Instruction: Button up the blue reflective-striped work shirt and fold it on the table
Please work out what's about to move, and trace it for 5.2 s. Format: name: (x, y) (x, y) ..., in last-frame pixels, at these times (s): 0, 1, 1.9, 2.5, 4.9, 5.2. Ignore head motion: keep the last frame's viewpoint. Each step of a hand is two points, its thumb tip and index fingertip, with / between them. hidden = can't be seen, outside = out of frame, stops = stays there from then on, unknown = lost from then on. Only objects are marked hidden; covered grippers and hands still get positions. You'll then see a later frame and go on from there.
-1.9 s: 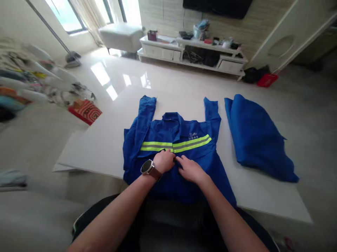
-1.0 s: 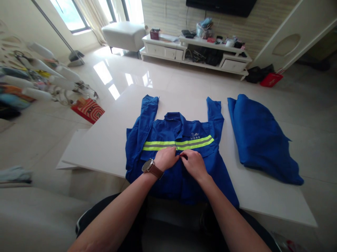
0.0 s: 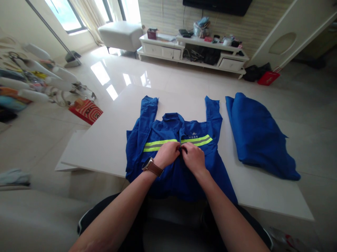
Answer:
blue reflective-striped work shirt: (179, 146) (178, 154) (176, 147) (173, 140) (173, 169) (173, 169)
left hand: (177, 150)/(180, 152) (171, 167)/(172, 149) (166, 164)/(167, 153) (166, 154)/(168, 138) unknown
right hand: (183, 148)/(181, 149) (190, 150)/(190, 146) (192, 170)/(192, 152) (184, 159)/(184, 144) outside outside/(254, 249)

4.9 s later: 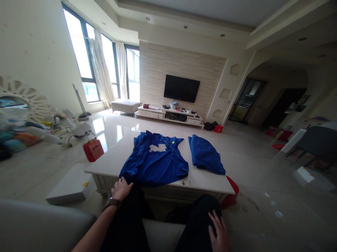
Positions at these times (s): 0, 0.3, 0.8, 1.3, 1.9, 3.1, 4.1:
right hand: (209, 225)/(208, 214) (200, 222)/(203, 209) (202, 222)/(204, 210) stops

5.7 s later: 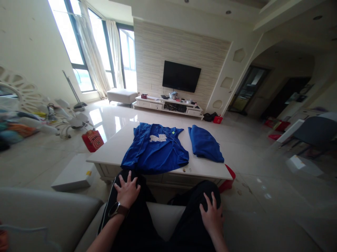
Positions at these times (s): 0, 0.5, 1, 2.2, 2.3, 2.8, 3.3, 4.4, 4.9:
left hand: (138, 185)/(137, 179) (138, 185)/(137, 178) (138, 185)/(137, 179) (138, 185)/(137, 179) (138, 185)/(137, 179) (138, 185)/(137, 179) (138, 185)/(137, 179) (143, 178)/(141, 174) (154, 162)/(148, 155)
right hand: (204, 204)/(205, 194) (204, 204)/(205, 194) (203, 204)/(205, 194) (204, 204)/(205, 194) (204, 204)/(205, 194) (204, 204)/(205, 194) (204, 204)/(205, 194) (203, 204)/(203, 194) (177, 170)/(176, 163)

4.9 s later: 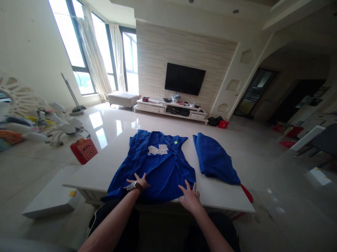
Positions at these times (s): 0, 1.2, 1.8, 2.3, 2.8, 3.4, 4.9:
blue reflective-striped work shirt: (156, 167) (158, 162) (159, 159) (157, 158) (157, 159) (158, 157) (155, 156)
left hand: (151, 186)/(145, 174) (123, 172)/(112, 174) (159, 180)/(162, 176) (156, 194)/(158, 186) (159, 190)/(160, 189) (163, 182)/(162, 183) (162, 177)/(164, 176)
right hand: (182, 201)/(180, 188) (184, 183)/(184, 180) (184, 173)/(182, 174) (172, 166)/(171, 167) (192, 158)/(193, 160) (168, 174)/(167, 176) (166, 175)/(166, 177)

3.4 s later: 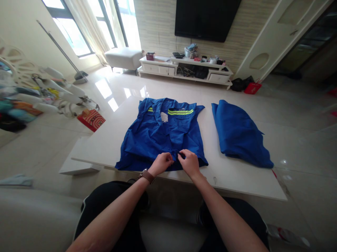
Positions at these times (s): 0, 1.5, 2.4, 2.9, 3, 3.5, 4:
left hand: (173, 162)/(172, 163) (172, 157)/(175, 155) (171, 158)/(174, 156) (172, 158)/(174, 155) (173, 155)/(174, 156) (175, 153)/(173, 155) (175, 152)/(172, 154)

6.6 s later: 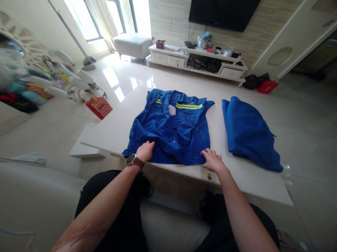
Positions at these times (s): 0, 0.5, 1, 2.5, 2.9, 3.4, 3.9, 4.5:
blue reflective-striped work shirt: (171, 128) (171, 128) (173, 132) (176, 138) stops
left hand: (151, 152)/(154, 148) (131, 158)/(133, 157) (161, 158)/(166, 156) (172, 161)/(174, 161) (172, 160)/(174, 161) (172, 160)/(175, 161) (173, 158)/(176, 159) (174, 158)/(176, 158)
right hand: (207, 163)/(201, 157) (209, 160)/(203, 158) (207, 164)/(207, 166) (183, 166)/(176, 164) (182, 168)/(175, 168) (182, 171)/(177, 171) (182, 158)/(180, 158) (179, 158)/(178, 158)

